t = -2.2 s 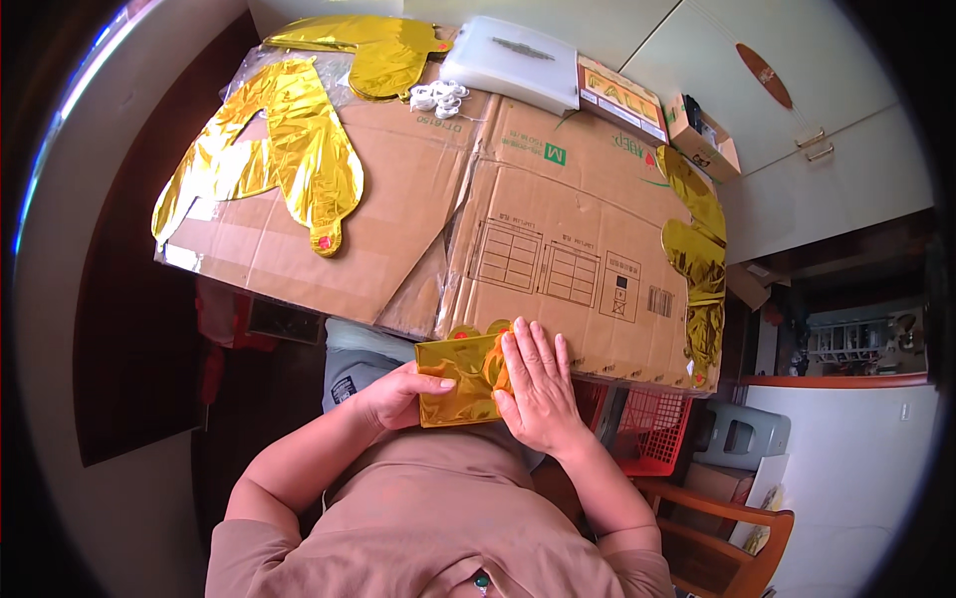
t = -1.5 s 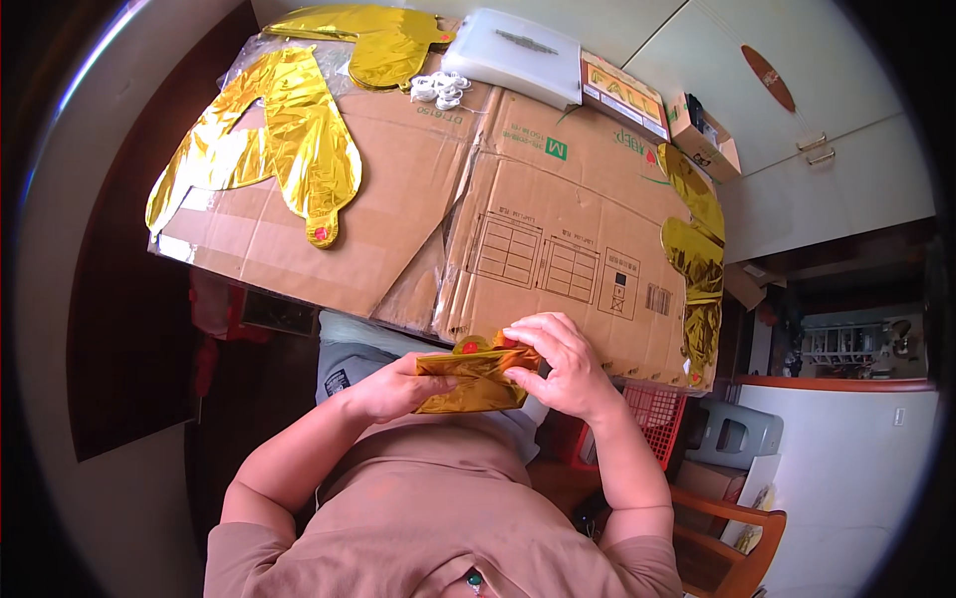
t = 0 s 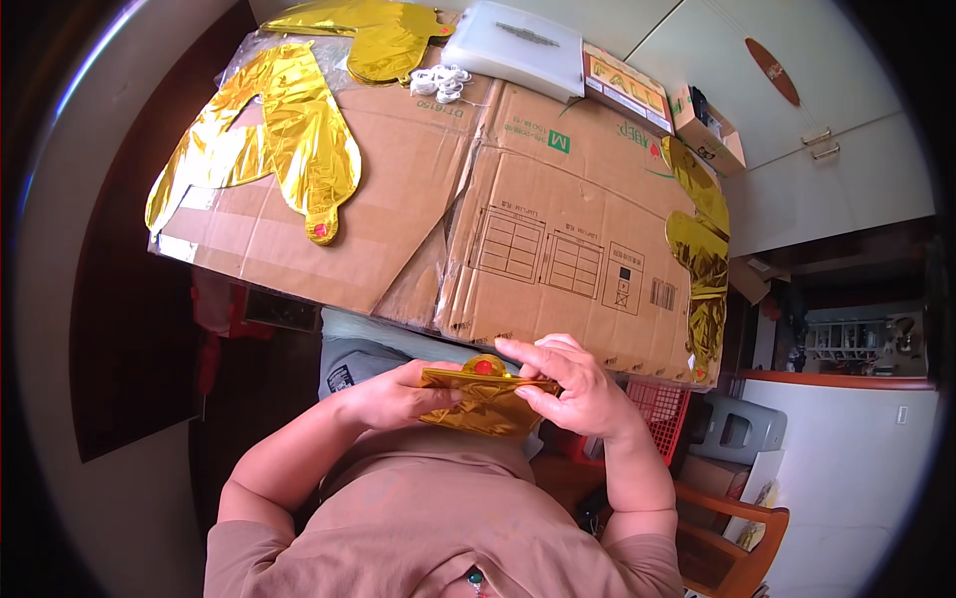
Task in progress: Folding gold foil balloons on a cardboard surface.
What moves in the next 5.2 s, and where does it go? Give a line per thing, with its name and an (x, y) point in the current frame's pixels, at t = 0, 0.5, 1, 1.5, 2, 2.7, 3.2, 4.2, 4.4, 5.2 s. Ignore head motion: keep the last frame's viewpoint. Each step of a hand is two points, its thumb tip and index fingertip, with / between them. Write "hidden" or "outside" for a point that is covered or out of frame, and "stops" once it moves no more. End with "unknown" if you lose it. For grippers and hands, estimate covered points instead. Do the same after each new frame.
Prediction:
folded gold foil balloon: (484, 399) (485, 402) (487, 400) (483, 390) (483, 396) (484, 390) (531, 285) (540, 278) stops
left hand: (461, 398)/(485, 385) (466, 404)/(494, 378) (466, 399)/(489, 376) (460, 378)/(478, 371) (458, 383)/(476, 379) (465, 374)/(485, 369) (515, 251)/(514, 266) (543, 309)/(550, 247) (542, 304)/(546, 245) unknown
right hand: (521, 388)/(498, 345) (515, 399)/(493, 368) (510, 390)/(497, 373) (528, 393)/(545, 330) (520, 398)/(522, 359) (528, 382)/(521, 371) (571, 263)/(568, 267) (561, 249)/(561, 256) (562, 248)/(561, 254) (568, 255)/(566, 253)

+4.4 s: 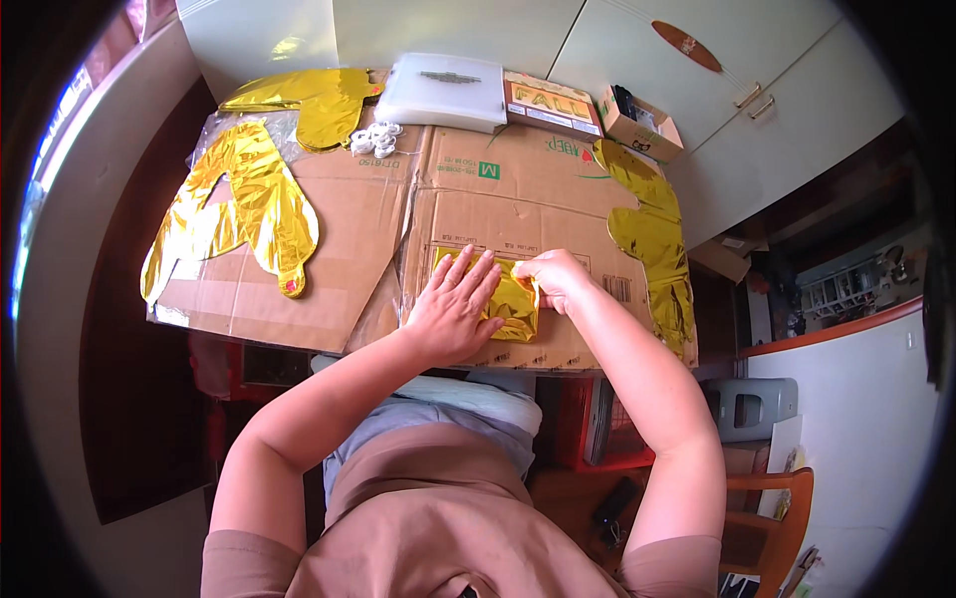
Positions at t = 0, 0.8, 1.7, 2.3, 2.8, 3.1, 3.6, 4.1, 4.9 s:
right hand: (512, 267)/(513, 273) (518, 273)/(518, 271) (534, 271)/(545, 271) (479, 303)/(509, 258) unknown

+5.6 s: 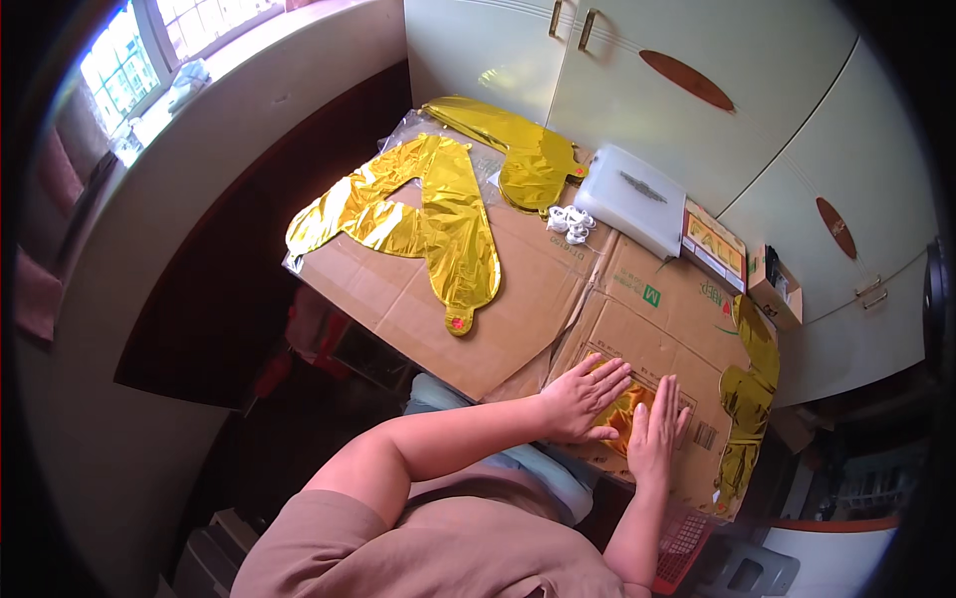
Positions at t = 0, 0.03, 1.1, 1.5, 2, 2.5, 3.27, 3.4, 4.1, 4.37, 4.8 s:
folded gold foil balloon: (620, 411) (620, 411) (617, 405) (611, 400) (610, 405) (609, 403) (607, 401) stops
left hand: (615, 433)/(628, 376) (614, 433)/(628, 376) (612, 434)/(629, 376) (604, 430)/(625, 366) (603, 432)/(611, 362) unknown

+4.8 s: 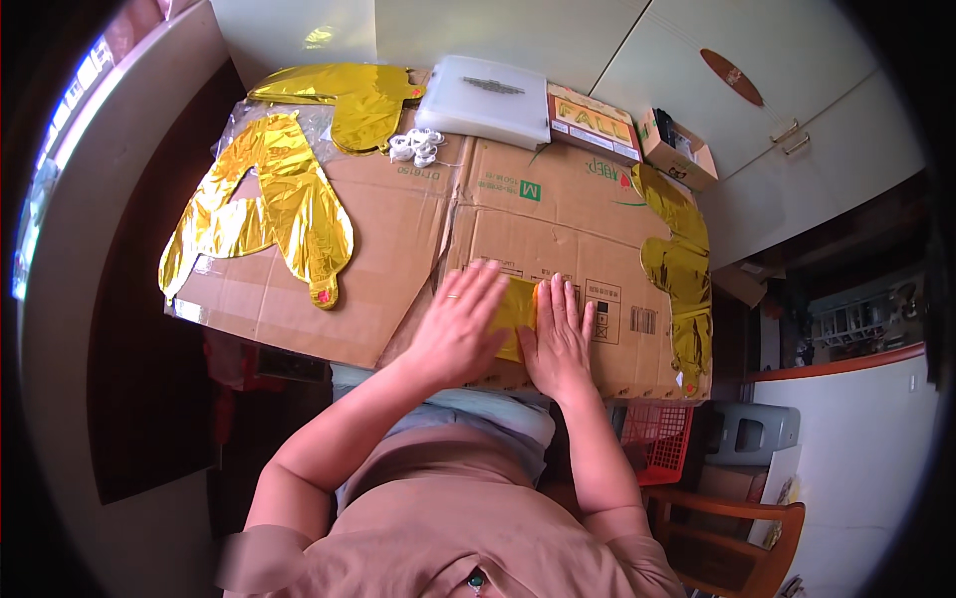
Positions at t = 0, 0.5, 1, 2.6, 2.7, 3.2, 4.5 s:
left hand: (502, 331)/(499, 276) (531, 347)/(510, 281) (527, 348)/(499, 276) (521, 345)/(502, 282) stops
right hand: (522, 327)/(548, 283) (524, 331)/(541, 283) (524, 327)/(557, 282) (540, 319)/(572, 275) (522, 324)/(546, 276) (511, 334)/(533, 285) (567, 309)/(572, 289)

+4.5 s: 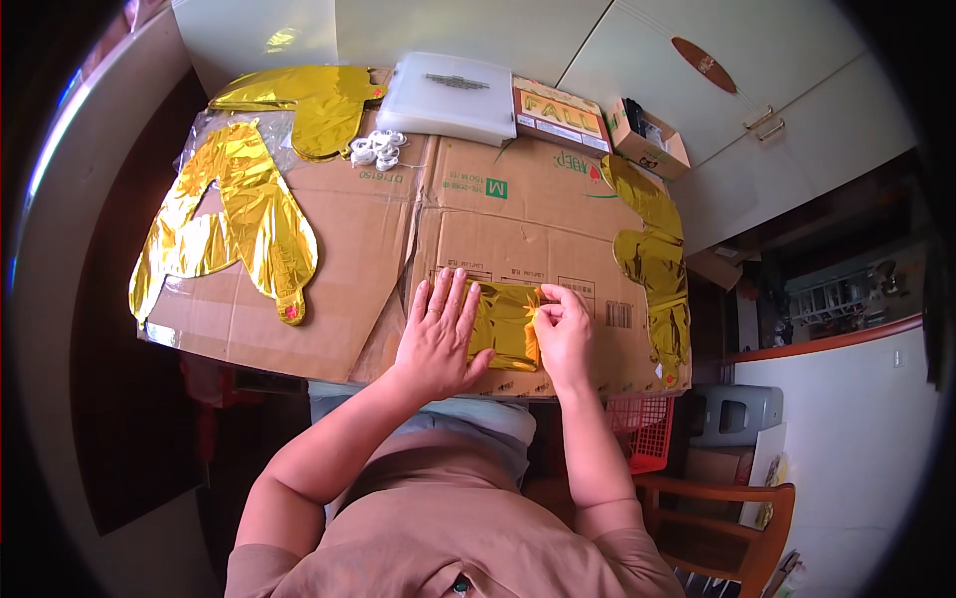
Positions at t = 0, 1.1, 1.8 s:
right hand: (540, 308)/(544, 287) (536, 309)/(535, 291) (497, 321)/(537, 281)

